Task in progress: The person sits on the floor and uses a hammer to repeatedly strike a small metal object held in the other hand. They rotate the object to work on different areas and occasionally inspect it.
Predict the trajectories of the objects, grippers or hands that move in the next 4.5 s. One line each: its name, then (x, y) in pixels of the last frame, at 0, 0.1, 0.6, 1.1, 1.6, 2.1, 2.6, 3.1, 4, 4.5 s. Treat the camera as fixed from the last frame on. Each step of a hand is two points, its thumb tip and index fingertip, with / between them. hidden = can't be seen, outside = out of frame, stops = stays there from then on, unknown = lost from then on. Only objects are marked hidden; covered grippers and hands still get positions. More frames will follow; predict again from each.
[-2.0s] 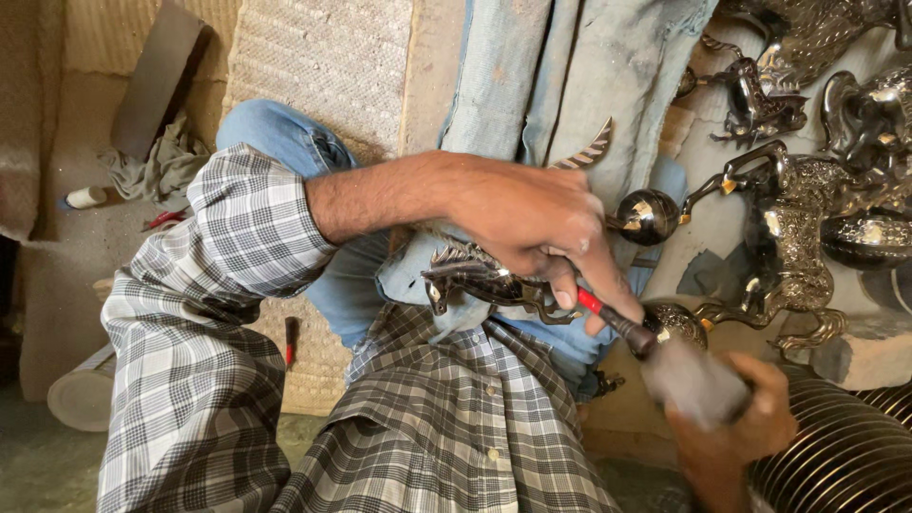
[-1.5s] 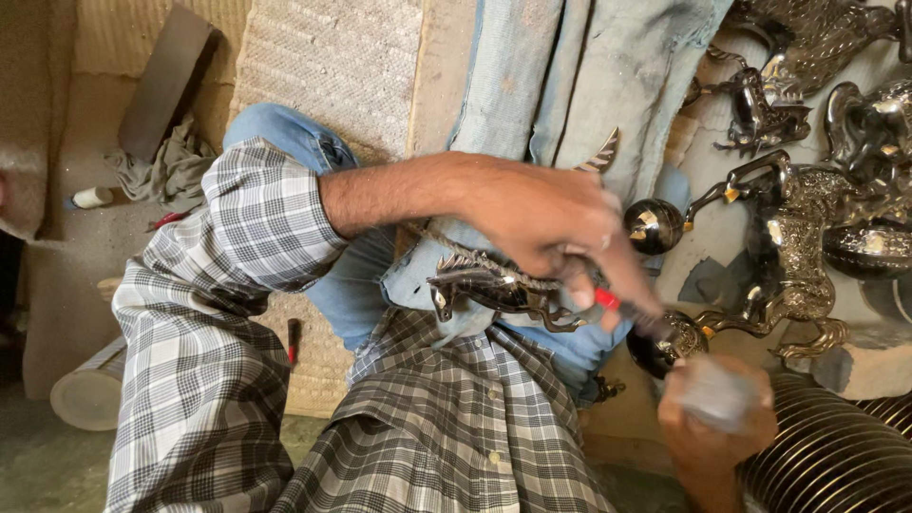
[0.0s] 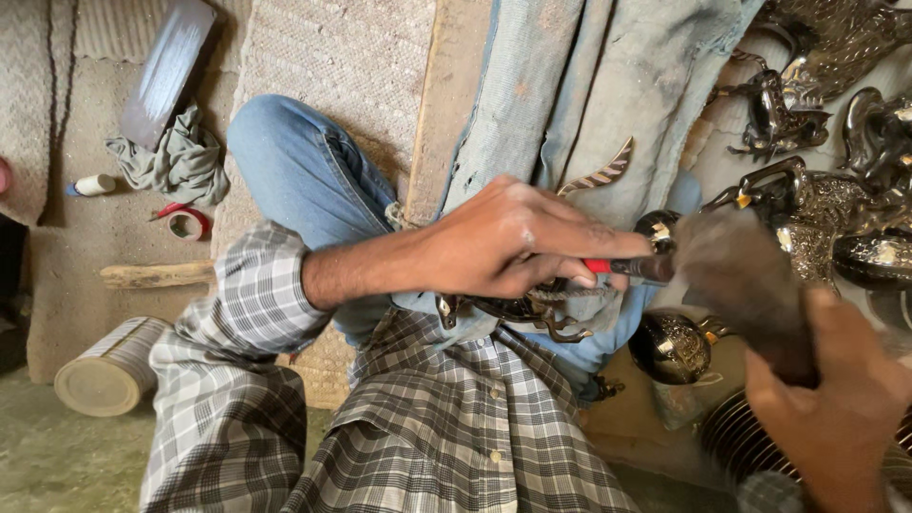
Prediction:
small metal chisel with red band: (607, 266) (602, 258) (566, 237) (548, 245) (588, 221) (593, 214) (593, 223) (598, 248) (592, 283) (599, 297)
dark wooden mallet block: (748, 289) (852, 267) (805, 184) (693, 215) (756, 207) (762, 234) (747, 230) (718, 275) (746, 356) (771, 434)
left hand: (572, 251)/(635, 251) (568, 254)/(635, 236) (558, 252)/(584, 202) (552, 267)/(550, 223) (587, 240)/(610, 188) (586, 233)/(630, 173) (581, 219)/(638, 195) (562, 260)/(648, 224) (537, 260)/(640, 281) (555, 280)/(656, 315)
right hand: (761, 346)/(803, 311) (756, 328)/(789, 276) (805, 286)/(787, 202) (805, 285)/(762, 188) (759, 284)/(825, 198) (712, 288)/(793, 248) (689, 302)/(755, 235) (634, 330)/(737, 284) (639, 339)/(723, 333) (695, 362)/(756, 375)

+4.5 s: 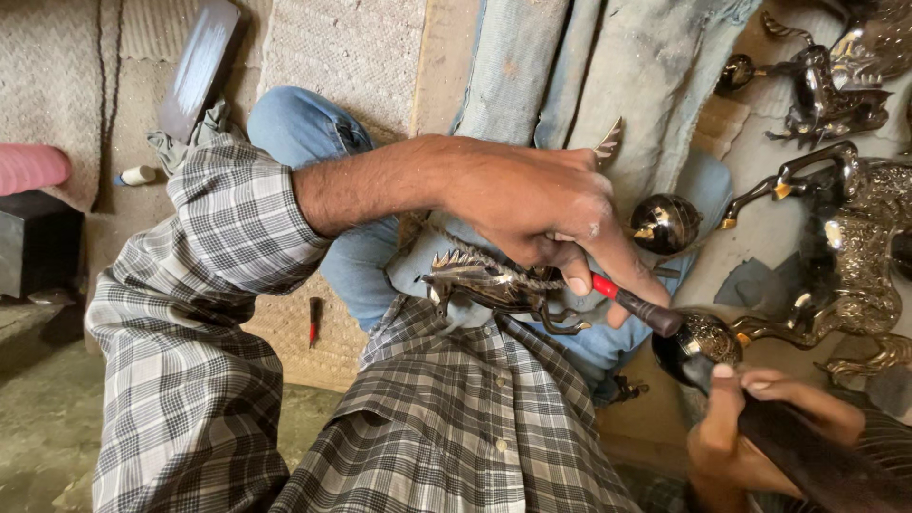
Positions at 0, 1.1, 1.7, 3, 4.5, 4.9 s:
small metal chisel with red band: (611, 291) (632, 240) (596, 207) (619, 235) (634, 287) (622, 257)
dark wooden mallet block: (809, 449) (806, 270) (902, 105) outside outside (857, 382)
left hand: (568, 273)/(671, 311) (612, 240)/(680, 223) (590, 226)/(615, 159) (610, 248)/(648, 198) (612, 288)/(686, 288) (620, 269)/(681, 246)
right hand: (727, 367)/(796, 383) (809, 328)/(831, 308) (820, 254)/(830, 207) (845, 311)/(847, 286) (835, 372)/(855, 362) (847, 379)/(878, 344)

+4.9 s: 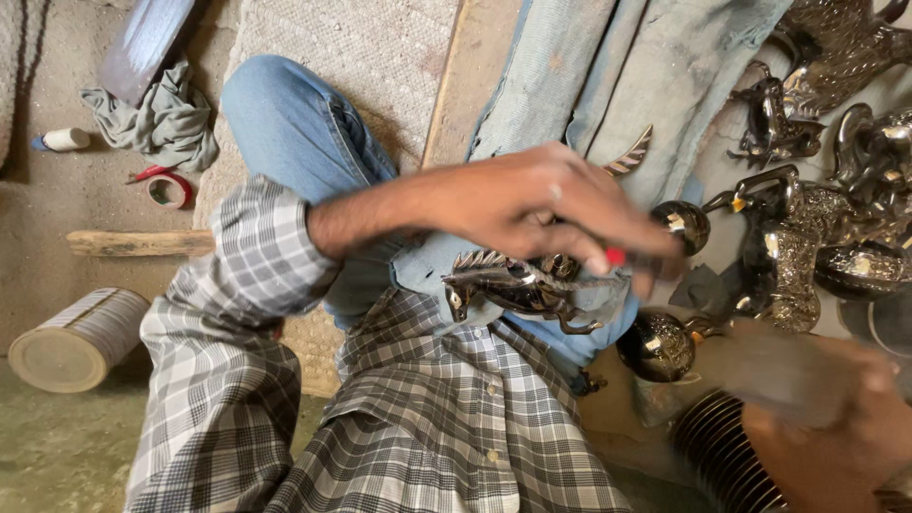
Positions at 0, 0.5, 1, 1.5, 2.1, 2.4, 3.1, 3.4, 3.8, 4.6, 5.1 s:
small metal chisel with red band: (618, 258) (605, 226) (586, 222) (564, 211) (460, 232) (464, 193) (598, 175) (638, 250) (637, 285) (645, 293) (620, 183)
dark wooden mallet block: (784, 373) (801, 280) (823, 162) (731, 178) (612, 269) (618, 201) (752, 363) (750, 366) (773, 472) (813, 495) (867, 289)
left hand: (613, 270)/(678, 249) (587, 252)/(631, 204) (582, 243)/(616, 195) (573, 241)/(575, 196) (486, 242)/(452, 208) (485, 199)/(451, 172) (592, 206)/(635, 145) (605, 254)/(671, 240) (605, 309)/(706, 327) (592, 266)/(621, 282) (624, 209)/(661, 136)
right hand: (776, 370)/(801, 340) (817, 309)/(836, 263) (776, 257)/(774, 193) (773, 239)/(747, 170) (568, 331)/(624, 277) (562, 277)/(627, 221) (657, 316)/(736, 319) (642, 345)/(731, 358) (698, 417)/(813, 468) (738, 396)/(819, 429) (778, 333)/(876, 322)

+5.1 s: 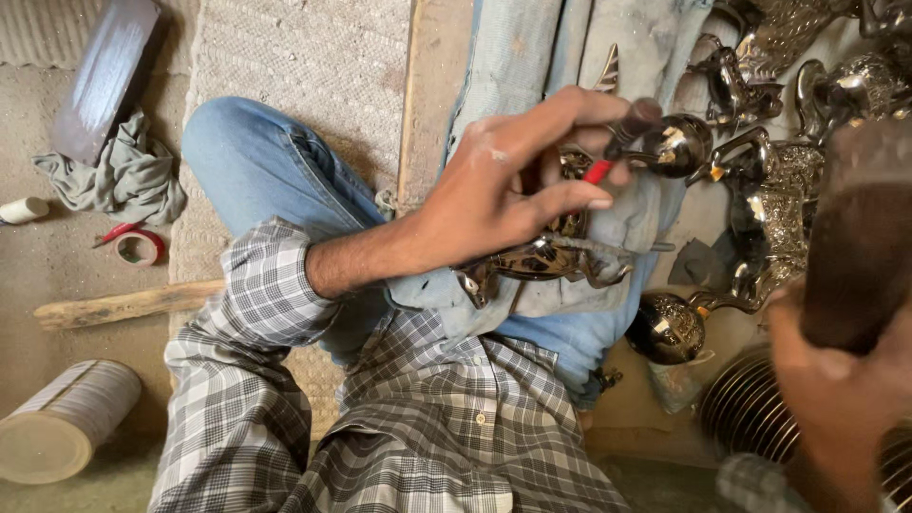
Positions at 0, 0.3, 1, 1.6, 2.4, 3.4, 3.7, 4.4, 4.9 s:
small metal chisel with red band: (601, 168) (587, 165) (606, 191) (617, 262) (637, 253) (612, 242) (568, 185) (564, 211) (572, 248)
dark wooden mallet block: (862, 235) (846, 119) (844, 114) (841, 361) (752, 316) (796, 330) (723, 246) (705, 183) (717, 286)
left hand: (610, 193)/(634, 115) (592, 199)/(600, 114) (596, 219)/(638, 153) (591, 270)/(659, 261) (623, 272)/(710, 247) (565, 224)/(656, 220) (575, 200)/(586, 135) (554, 232)/(583, 179) (500, 221)/(605, 229)
right hand: (784, 295)/(879, 266) (780, 260)/(839, 204) (742, 251)/(770, 199) (758, 347)/(787, 342) (678, 339)/(789, 335) (692, 322)/(747, 298) (702, 296)/(786, 247) (731, 266)/(736, 207) (674, 318)/(745, 272)

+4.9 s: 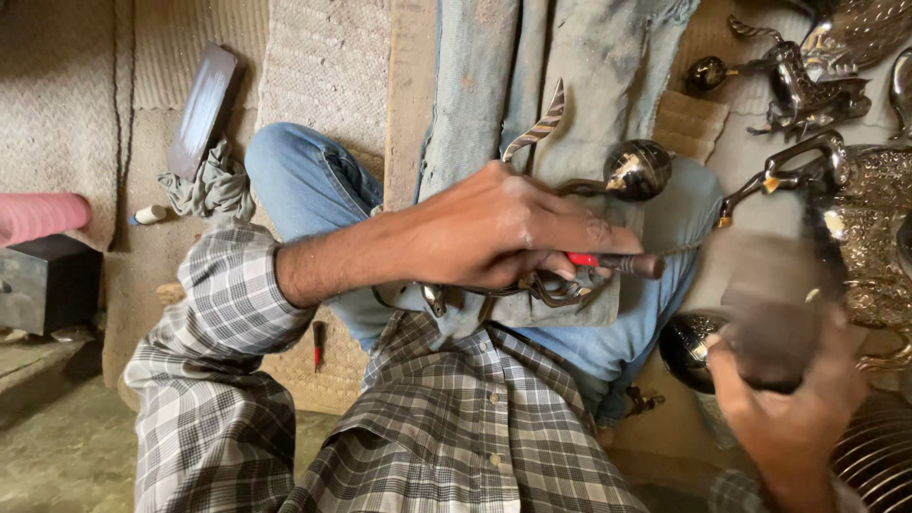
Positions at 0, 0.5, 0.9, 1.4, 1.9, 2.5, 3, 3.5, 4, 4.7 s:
small metal chisel with red band: (590, 259) (600, 251) (593, 257) (588, 256) (591, 259) (519, 157) (527, 125) (639, 199) (647, 235) (642, 258)
dark wooden mallet block: (772, 311) (780, 339) (736, 302) (758, 290) (734, 288) (770, 273) (822, 281) (823, 346) (799, 348) (774, 333)
left hand: (520, 230)/(623, 241) (564, 249)/(639, 238) (531, 236)/(612, 248) (539, 243)/(623, 235) (567, 259)/(628, 244) (532, 182)/(527, 101) (546, 154)/(542, 73) (649, 234)/(708, 160) (611, 225)/(712, 209) (618, 265)/(699, 266)
right hand: (720, 342)/(806, 298) (675, 351)/(808, 339) (668, 343)/(768, 306) (684, 337)/(816, 283) (689, 341)/(777, 292) (676, 330)/(795, 278) (695, 337)/(824, 282) (685, 358)/(825, 338) (679, 349)/(828, 342) (689, 340)/(831, 352)

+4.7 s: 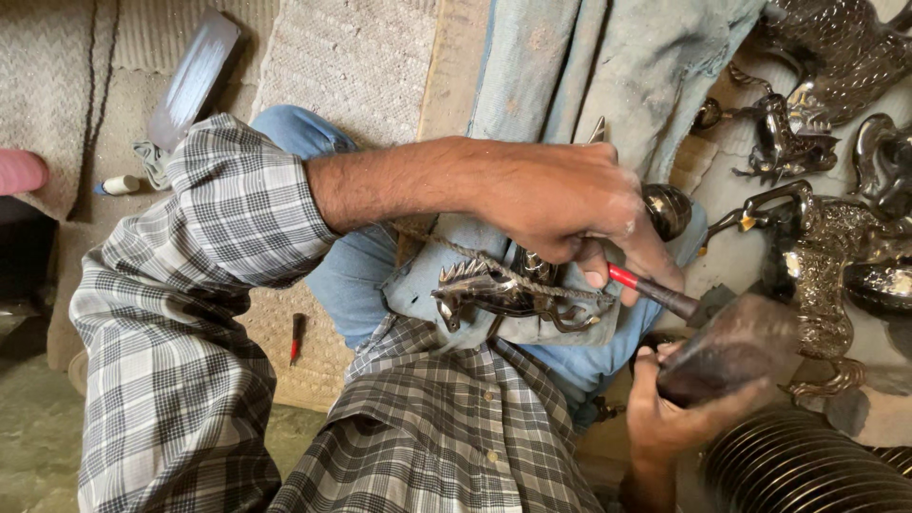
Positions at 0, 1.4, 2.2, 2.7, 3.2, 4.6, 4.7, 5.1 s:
small metal chisel with red band: (630, 281) (626, 319) (661, 165) (556, 202) (554, 217) (623, 246) (620, 243) (593, 227)
dark wooden mallet block: (727, 353) (835, 482) (878, 435) (792, 225) (714, 203) (780, 272) (874, 255) outside
left hand: (606, 285)/(682, 294) (595, 323)/(684, 361) (651, 200)/(697, 111) (569, 221)/(561, 150) (559, 231)/(570, 174) (566, 229)/(672, 221) (599, 258)/(661, 218) (588, 247)/(612, 186)
right hand: (651, 353)/(774, 375) (725, 405)/(779, 418) (753, 396)/(821, 399) (773, 287)/(878, 232) (783, 300)/(789, 213) (774, 328)/(809, 292) (782, 322)/(819, 293) (827, 307)/(846, 319)

